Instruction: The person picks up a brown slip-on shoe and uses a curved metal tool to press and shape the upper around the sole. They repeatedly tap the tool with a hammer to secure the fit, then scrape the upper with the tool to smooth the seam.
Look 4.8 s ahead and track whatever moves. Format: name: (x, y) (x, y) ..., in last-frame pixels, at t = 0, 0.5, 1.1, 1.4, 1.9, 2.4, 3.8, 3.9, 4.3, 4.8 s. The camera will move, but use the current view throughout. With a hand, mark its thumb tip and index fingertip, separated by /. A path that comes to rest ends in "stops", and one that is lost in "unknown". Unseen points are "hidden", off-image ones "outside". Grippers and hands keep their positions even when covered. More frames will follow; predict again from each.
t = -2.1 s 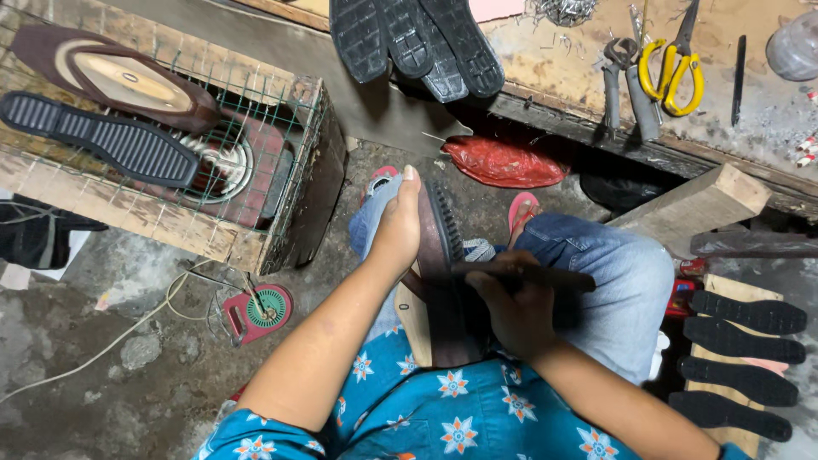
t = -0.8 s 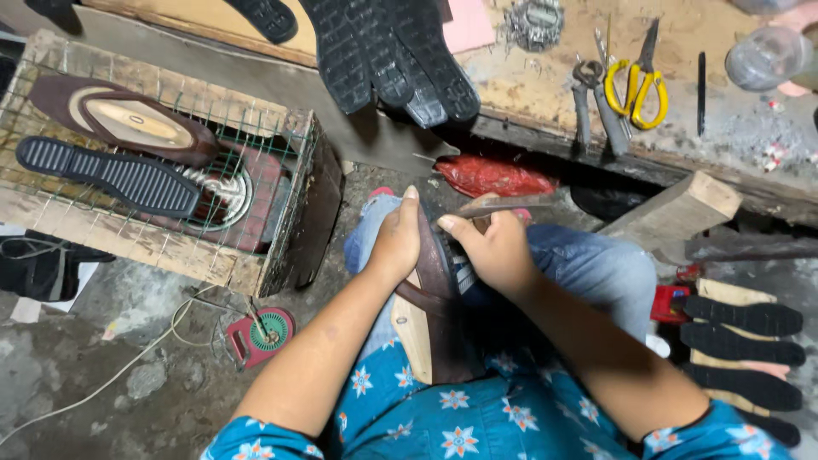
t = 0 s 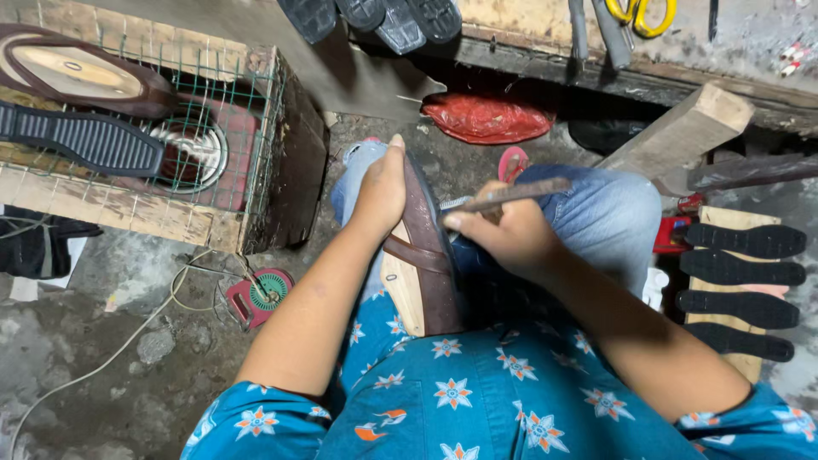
brown slip-on shoe on a wooden last: (421, 252) (418, 245) (432, 259) (435, 260) (433, 247) (450, 248) (476, 218) (473, 217) (471, 218) (460, 221)
cobbler's hammer with curved metal head: (506, 195) (491, 211) (535, 244) (535, 232) (532, 183) (566, 270) (628, 224) (614, 216) (566, 182) (530, 160)
left hand: (395, 139)/(406, 164) (397, 132)/(406, 164) (386, 157)/(426, 170) (394, 166)/(431, 176) (460, 249)/(422, 184) (469, 282)/(452, 187) (459, 261)/(470, 195) (460, 257)/(469, 194) (461, 258)/(468, 192) (422, 167)/(405, 149)
right hand: (454, 226)/(464, 224) (454, 249)/(461, 244) (479, 254)/(491, 248) (476, 242)/(488, 237) (479, 224)/(490, 219) (495, 271)/(510, 269) (564, 253)/(572, 251) (555, 244)/(560, 244) (520, 229)/(528, 213) (493, 214)/(511, 199)

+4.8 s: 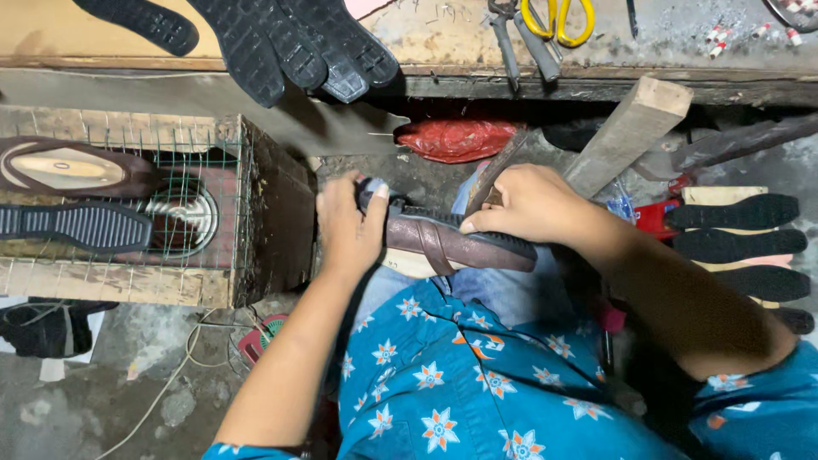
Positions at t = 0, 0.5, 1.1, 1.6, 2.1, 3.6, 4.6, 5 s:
brown slip-on shoe on a wooden last: (441, 241) (449, 239) (446, 213) (451, 203) (447, 207) stops
cobbler's hammer with curved metal head: (496, 172) (442, 159) (531, 255) (473, 243) (470, 213) (777, 273) (516, 213) (532, 213)
left hand: (395, 196)/(377, 182) (397, 190)/(376, 192) (394, 219)/(375, 199) (395, 213)/(376, 200) (399, 214)/(382, 201) (387, 214)/(373, 203) (425, 221)/(424, 194) (423, 240)/(419, 198)
right hand: (470, 230)/(487, 212) (439, 220)/(458, 191) (515, 283)/(519, 268) (482, 272)/(495, 243) (487, 247)/(502, 228) (603, 289)/(589, 269) (520, 256)/(537, 245) (537, 254)/(550, 240)

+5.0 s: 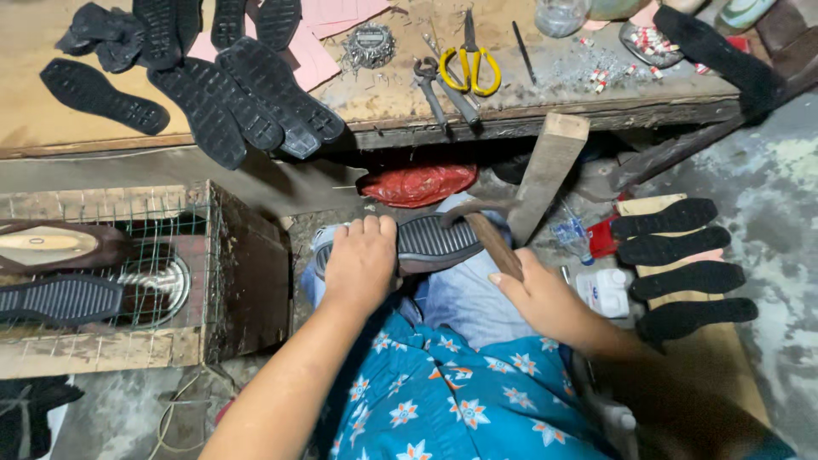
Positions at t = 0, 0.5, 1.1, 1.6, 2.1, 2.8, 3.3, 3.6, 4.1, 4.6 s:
brown slip-on shoe on a wooden last: (409, 244) (407, 240) (408, 239) (409, 239) (410, 238) (405, 241) (406, 243) (411, 241) (404, 239) (351, 301)
cobbler's hammer with curved metal head: (486, 234) (527, 218) (515, 256) (478, 238) (666, 218) (516, 244) (432, 248) (545, 253) (414, 229) (418, 209)
left hand: (391, 273)/(383, 234) (385, 262)/(377, 229) (390, 264)/(383, 224) (387, 249)/(385, 225) (388, 258)/(383, 226) (372, 274)/(352, 222) (375, 276)/(352, 235) (379, 276)/(354, 237) (375, 273)/(351, 231) (325, 257)/(320, 226)
right hand: (496, 270)/(507, 257) (542, 280)/(544, 270) (513, 289)/(529, 266) (508, 296)/(518, 277) (544, 259)/(546, 243) (519, 286)/(528, 288) (457, 283)/(468, 289) (477, 277)/(468, 252) (434, 278)/(438, 272) (408, 237)/(393, 221)

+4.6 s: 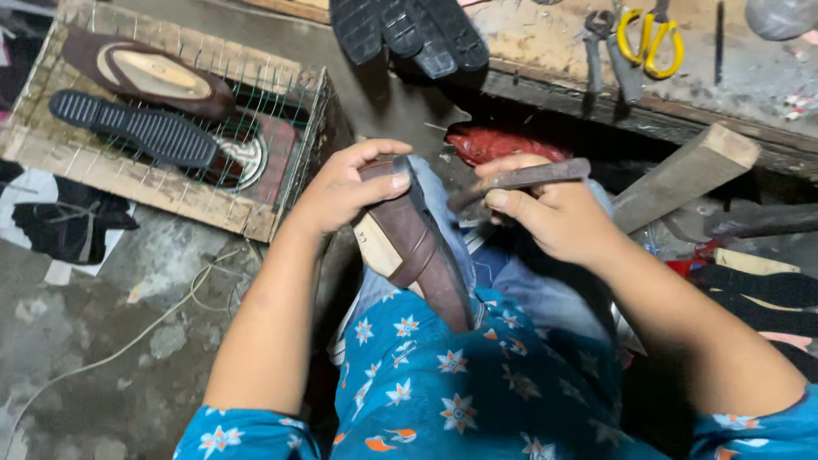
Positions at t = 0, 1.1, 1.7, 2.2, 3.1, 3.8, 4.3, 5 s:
brown slip-on shoe on a wooden last: (412, 243) (409, 249) (410, 250) (413, 256) (420, 258) (421, 256) (417, 243) (434, 208)
cobbler's hammer with curved metal head: (521, 179) (474, 178) (457, 210) (490, 216) (465, 227) (469, 196) (511, 206) (549, 265)
left hand: (405, 190)/(409, 157) (407, 177)/(413, 184) (410, 175)/(414, 182) (391, 177)/(409, 181) (419, 181)/(423, 188) (419, 177)/(426, 189) (405, 213)/(400, 169) (455, 247)/(445, 168)
right hand: (499, 203)/(488, 181) (437, 200)/(450, 210) (428, 235)/(451, 226) (458, 229)/(453, 209) (433, 222)/(438, 207) (436, 212)/(440, 193) (463, 210)/(457, 174) (500, 251)/(499, 215)

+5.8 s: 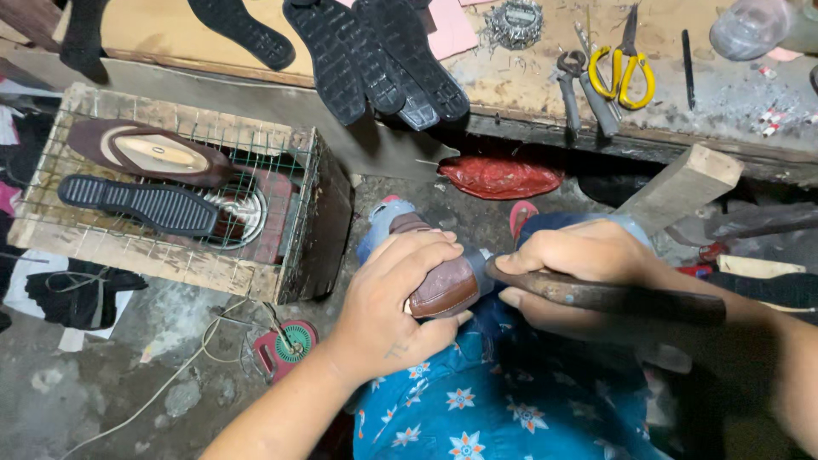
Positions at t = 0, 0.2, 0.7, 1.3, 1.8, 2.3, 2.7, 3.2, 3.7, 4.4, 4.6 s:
brown slip-on shoe on a wooden last: (441, 275) (444, 288) (413, 306) (399, 228) (398, 215) (404, 219) (403, 212) (410, 223) (419, 215) stops
cobbler's hammer with curved metal head: (601, 298) (580, 332) (564, 417) (518, 296) (506, 311) (516, 289) (497, 308) (513, 302) (503, 298) (514, 280) (498, 299)
left hand: (461, 317)/(454, 251) (460, 319)/(464, 260) (382, 314)/(422, 288) (392, 242)/(403, 226) (393, 237)/(403, 221) (397, 242)/(409, 229) (397, 240)/(403, 222) (404, 250)/(413, 229) (412, 245)/(416, 224) (407, 250)/(416, 232) (410, 248)/(417, 232)
right hand: (515, 305)/(508, 281) (517, 320)/(501, 303) (502, 394)/(487, 376) (471, 304)/(467, 279) (454, 294)/(459, 283) (471, 302)/(475, 284) (457, 304)/(455, 289) (469, 300)/(472, 291) (460, 297)/(460, 286) (464, 291)/(466, 277) (455, 295)/(457, 282)

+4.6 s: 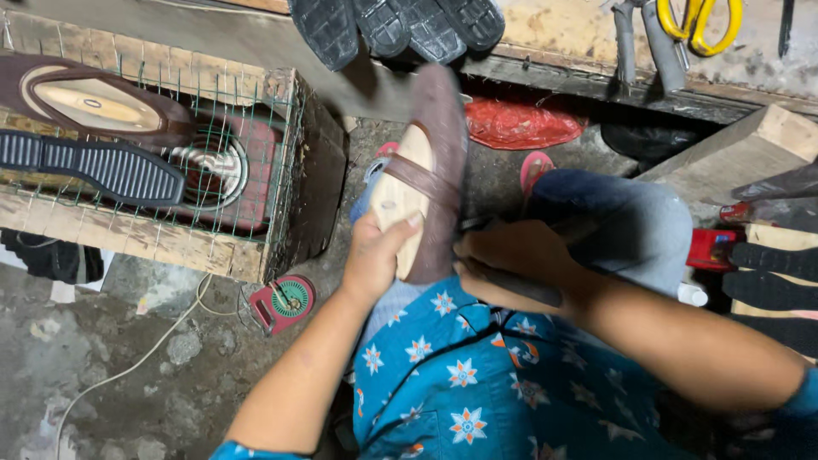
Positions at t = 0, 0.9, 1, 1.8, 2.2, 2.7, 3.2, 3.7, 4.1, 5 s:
brown slip-on shoe on a wooden last: (422, 181) (417, 210) (413, 218) (415, 245) (400, 233) (394, 218) (402, 221) (398, 221) (402, 224) (392, 217)
cobbler's hammer with curved metal head: (509, 281) (494, 271) (505, 280) (513, 218) (470, 211) (556, 249) (519, 288) (499, 287) (490, 280) (520, 300)
left hand: (413, 218)/(421, 198) (403, 252)/(414, 216) (359, 214)/(396, 188) (399, 169)/(363, 156) (383, 156)/(349, 154) (361, 138)/(314, 128) (370, 138)/(322, 137) (369, 140)/(319, 136) (371, 144)/(319, 137) (362, 136)/(322, 138)
right hand: (462, 274)/(465, 260) (459, 295)/(464, 234) (461, 300)/(460, 238) (475, 262)/(481, 251) (446, 249)/(452, 242) (555, 283)/(561, 228) (502, 302)/(495, 282) (478, 286)/(470, 252) (467, 274)/(460, 240) (491, 289)/(481, 254)

